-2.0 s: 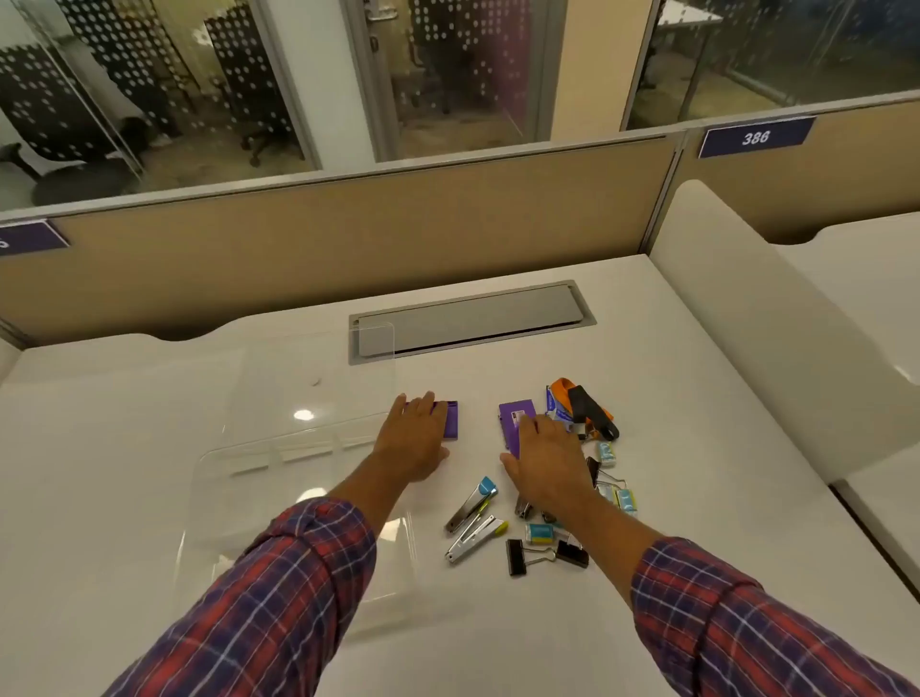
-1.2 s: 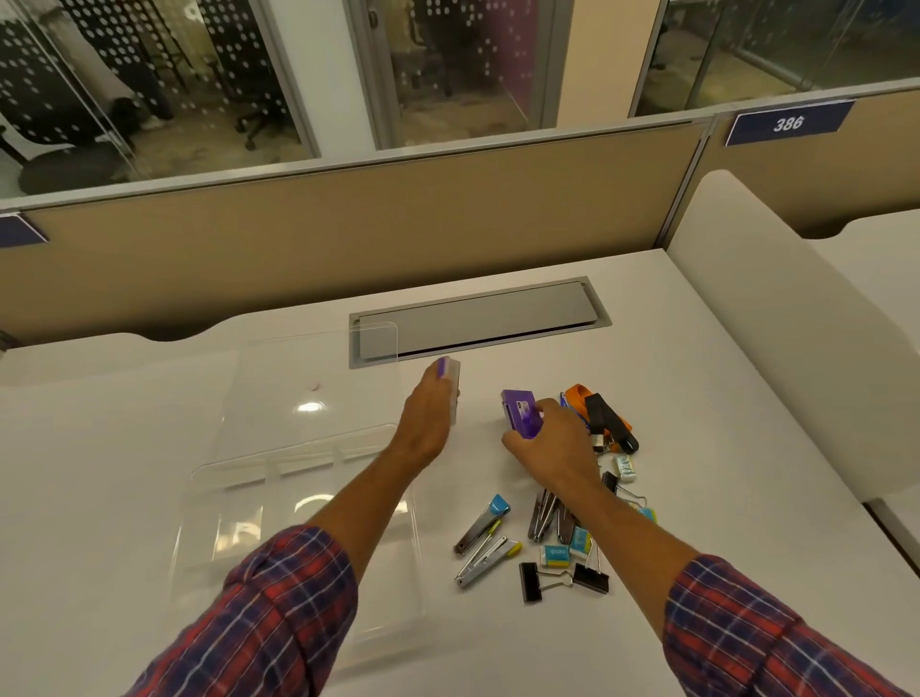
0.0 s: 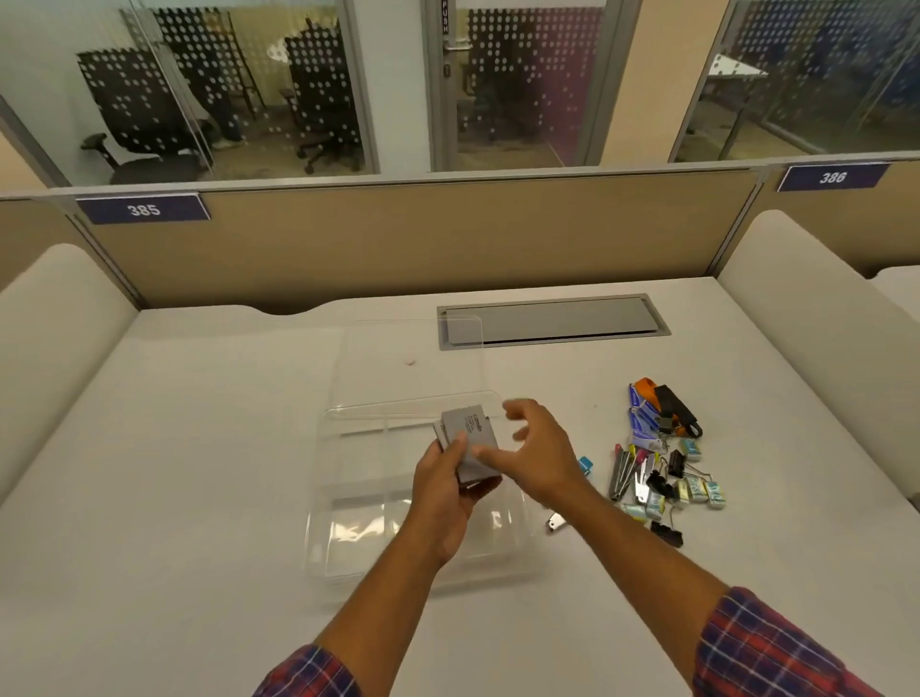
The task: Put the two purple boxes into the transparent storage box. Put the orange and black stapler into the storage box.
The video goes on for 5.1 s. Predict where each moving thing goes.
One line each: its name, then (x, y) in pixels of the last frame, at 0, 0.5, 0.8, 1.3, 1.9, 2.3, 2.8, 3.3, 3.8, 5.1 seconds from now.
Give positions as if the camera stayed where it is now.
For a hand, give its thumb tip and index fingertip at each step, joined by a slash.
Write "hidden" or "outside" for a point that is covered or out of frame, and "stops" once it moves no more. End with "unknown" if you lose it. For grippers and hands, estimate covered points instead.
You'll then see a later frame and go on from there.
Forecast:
purple box with grey back: (454, 447) (445, 465) (459, 439) (461, 438) (459, 441) hidden hidden hidden hidden hidden
purple box with grey back: (471, 441) (456, 461) (466, 436) stops
orange strap: (647, 391) (647, 391) (647, 391) (647, 391) (647, 391) (647, 391) (647, 391) (647, 391) (647, 391) (611, 376)
black strap: (678, 411) (678, 411) (678, 411) (678, 411) (678, 411) (678, 411) (678, 411) (678, 411) (666, 408) (664, 383)
left hand: (464, 440)/(468, 429) (444, 454)/(455, 449) (440, 428)/(456, 427) (434, 439)/(442, 441) (436, 448)/(435, 435) (439, 452)/(428, 426) (469, 449)/(442, 407) (572, 428)/(541, 387) (629, 400)/(627, 370) (612, 377)/(604, 380)
right hand: (471, 451)/(498, 413) (457, 507)/(455, 419) (473, 482)/(467, 402) (475, 463)/(458, 407) (468, 460)/(454, 417) (469, 460)/(464, 425) (495, 455)/(501, 411) (614, 435)/(631, 397) (665, 411)/(679, 417) (665, 394)/(671, 395)

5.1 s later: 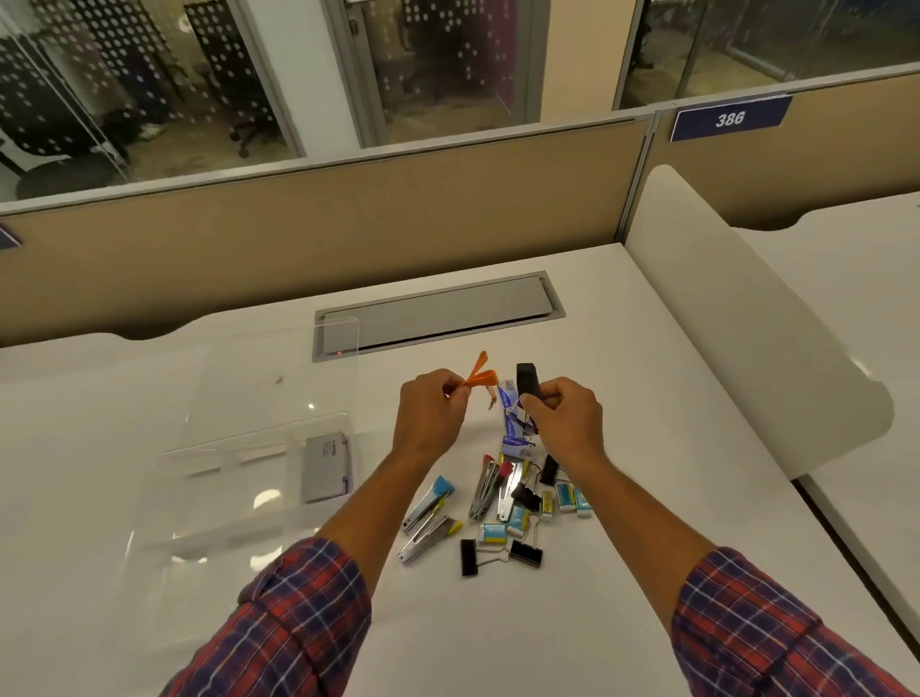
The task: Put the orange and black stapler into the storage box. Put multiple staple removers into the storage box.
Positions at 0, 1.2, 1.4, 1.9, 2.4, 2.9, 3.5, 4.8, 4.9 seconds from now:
orange strap: (479, 378) (143, 582) (146, 576) (152, 581) (150, 612) stops
black strap: (528, 384) (167, 584) (161, 593) (181, 601) stops
blue-tipped metal staple removers: (427, 504) (427, 504) (427, 504) (427, 504) (427, 504) (430, 494) (418, 462) (166, 502) (142, 508)
yellow-tipped metal staple removers: (430, 536) (430, 536) (430, 536) (430, 536) (430, 536) (430, 536) (430, 536) (277, 474) (231, 486)
left hand: (466, 385)/(463, 387) (115, 606)/(127, 613) (118, 598)/(126, 617) (140, 611)/(132, 620) (298, 558)/(276, 515) (421, 519)/(416, 510) (410, 467)/(408, 469) (188, 508)/(180, 524) (170, 513)/(161, 531)
right hand: (526, 398)/(532, 399) (160, 579)/(182, 603) (168, 572)/(188, 595) (199, 582)/(209, 542) (325, 540)/(346, 486) (464, 516)/(483, 482) (462, 495)/(485, 475) (277, 466)/(284, 451) (251, 477)/(258, 478)

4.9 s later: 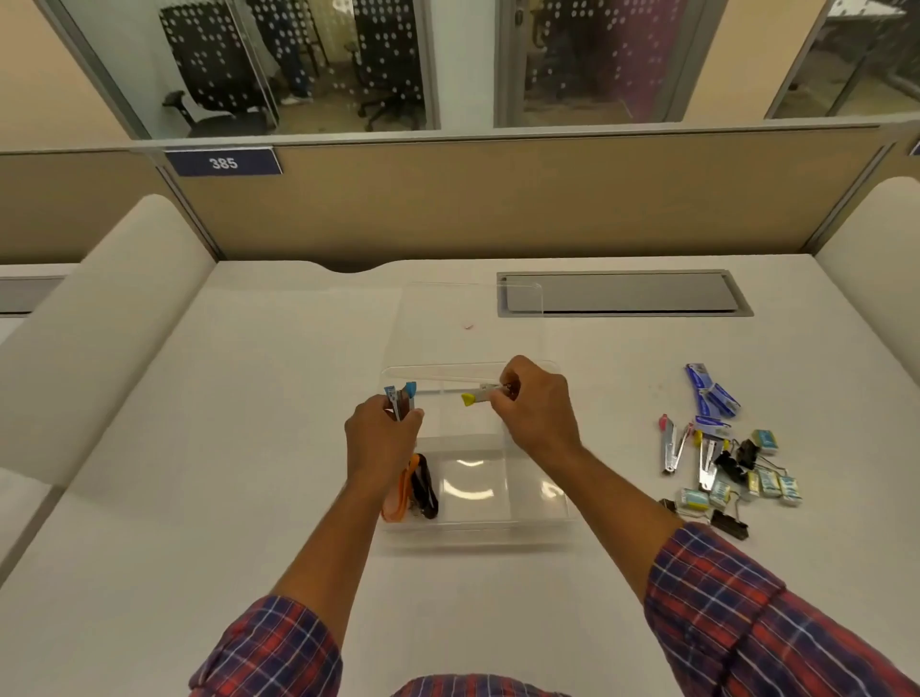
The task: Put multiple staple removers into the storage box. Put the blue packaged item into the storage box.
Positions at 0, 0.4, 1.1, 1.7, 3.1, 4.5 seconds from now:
blue-tipped metal staple removers: (400, 400) (358, 393) (349, 383) (410, 397) (425, 415) (425, 415)
yellow-tipped metal staple removers: (484, 394) (421, 388) (384, 412) hidden (398, 413) (398, 413)
red-tipped metal staple removers: (671, 444) (671, 444) (671, 444) (671, 444) (671, 444) (661, 412)
yellow-tipped metal staple removers: (706, 461) (706, 461) (706, 461) (706, 461) hidden (701, 427)
left hand: (416, 410)/(406, 423) (375, 403)/(368, 410) (370, 396)/(360, 401) (420, 415)/(405, 410) (642, 429)/(607, 377) (649, 423)/(638, 423)
right hand: (495, 392)/(507, 392) (424, 394)/(431, 394) (409, 395)/(404, 397) (464, 413)/(467, 413) (659, 453)/(682, 407) (686, 439)/(695, 450)

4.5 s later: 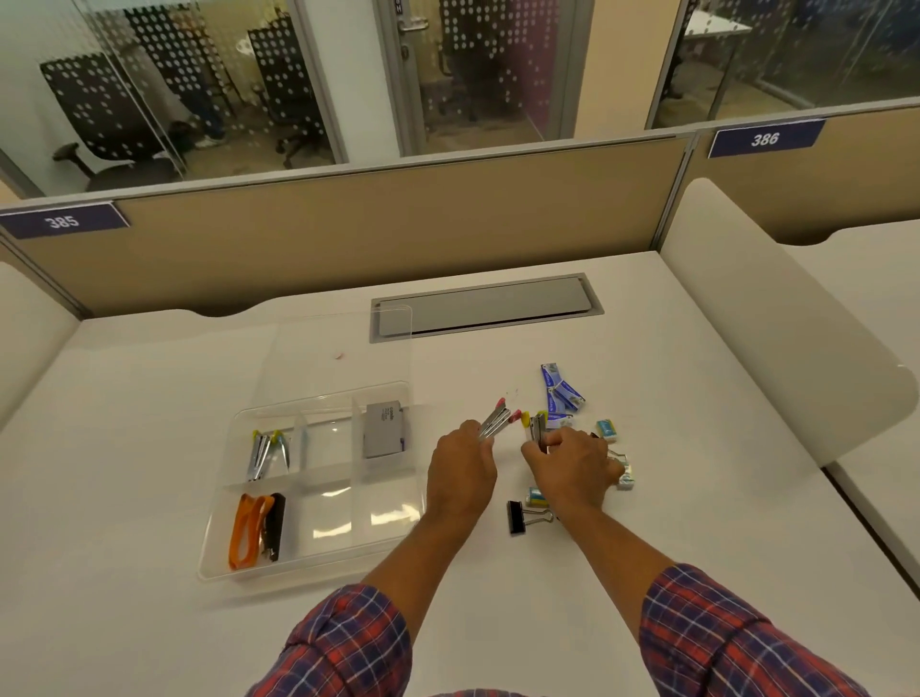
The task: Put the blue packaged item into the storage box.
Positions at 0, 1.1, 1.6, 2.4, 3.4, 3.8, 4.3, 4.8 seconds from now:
red-tipped metal staple removers: (497, 420) (179, 454) (208, 441) (271, 444) (271, 454) stops
yellow-tipped metal staple removers: (538, 428) (245, 442) (247, 452) stops
small blue packets: (552, 379) (552, 379) (552, 379) (552, 379) (552, 379) (552, 379) (549, 389) (530, 370)
left hand: (484, 432)/(478, 433) (163, 477)/(160, 477) (197, 459)/(194, 458) (258, 464)/(253, 477) (475, 431)/(450, 385) (550, 417)/(523, 375) (536, 396)/(557, 363) (539, 375)/(535, 368)
right hand: (526, 441)/(536, 451) (235, 457)/(253, 458) (252, 436)/(259, 432) (329, 457)/(348, 410) (501, 444)/(525, 396) (559, 428)/(578, 388) (567, 406)/(566, 389) (568, 407)/(566, 388)

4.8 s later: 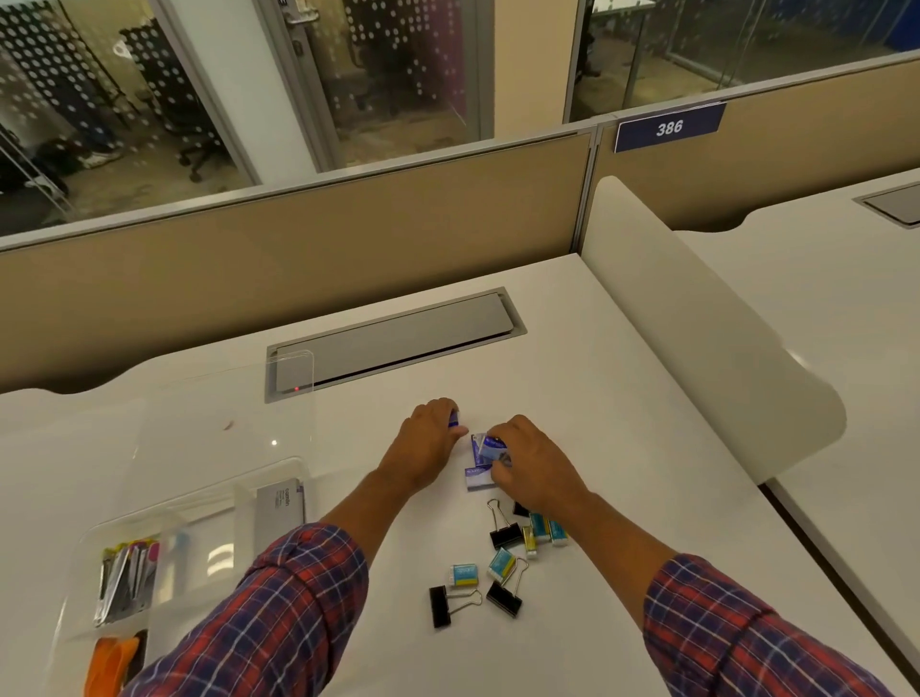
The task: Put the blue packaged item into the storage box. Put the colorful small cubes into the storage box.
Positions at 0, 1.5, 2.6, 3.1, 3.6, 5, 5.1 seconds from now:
small blue packets: (453, 418) (386, 421) (105, 535) (192, 524) (226, 539) (208, 545) (208, 545)
small blue packets: (489, 454) (448, 458) (195, 562) (207, 569) stops
left hand: (462, 426)/(457, 416) (390, 424)/(380, 404) (118, 551)/(97, 514) (177, 550)/(192, 523) (209, 562)/(224, 508) (468, 580)/(459, 532) (467, 585)/(462, 548)
right hand: (496, 461)/(492, 437) (440, 465)/(447, 456) (179, 579)/(197, 556) (246, 522)/(239, 519) (269, 537)/(263, 514) (519, 561)/(526, 522) (511, 573)/(520, 538)

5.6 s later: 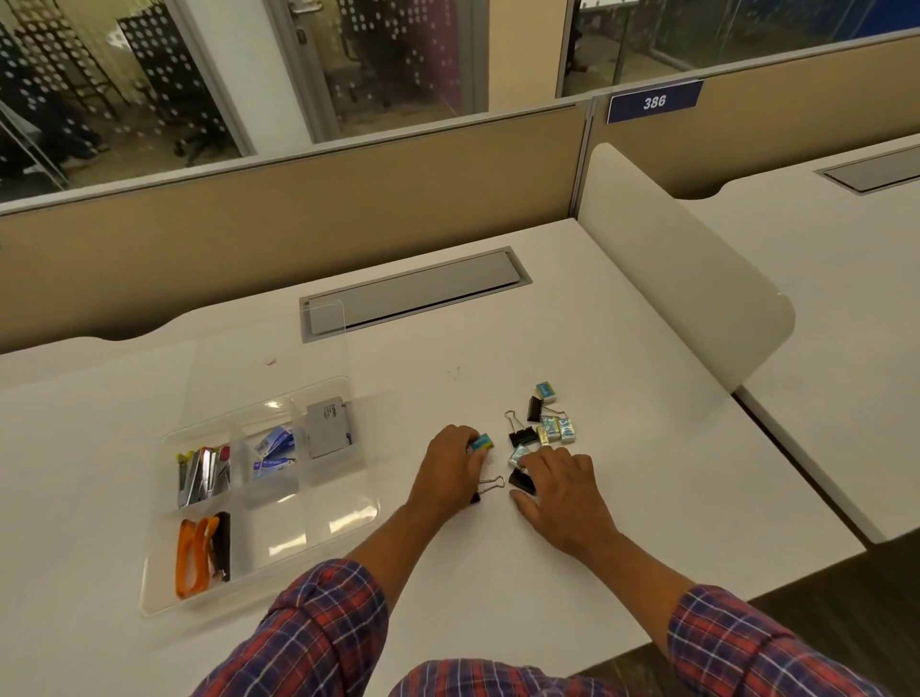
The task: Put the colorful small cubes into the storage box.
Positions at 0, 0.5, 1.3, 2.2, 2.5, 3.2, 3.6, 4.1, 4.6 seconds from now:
small colorful cubes: (479, 444) (453, 436) (449, 445) (538, 436) (541, 429) (535, 428) (542, 419) (550, 408) (484, 427)
small colorful cubes: (559, 428) (559, 428) (559, 428) (558, 431) (568, 432) (609, 406) (546, 391) (552, 388) (529, 388)
left hand: (480, 442)/(478, 432) (453, 435)/(461, 423) (459, 453)/(457, 430) (553, 455)/(532, 424) (554, 441)/(535, 423) (543, 411)/(537, 418) (569, 421)/(544, 422) (554, 418)/(535, 426) (493, 408)/(495, 394)
right hand: (517, 495)/(527, 471) (514, 493)/(526, 471) (505, 464)/(526, 461) (573, 439)/(573, 417) (565, 448)/(567, 423) (594, 383)/(599, 389) (550, 387)/(559, 386) (551, 387)/(572, 395) (518, 364)/(500, 374)

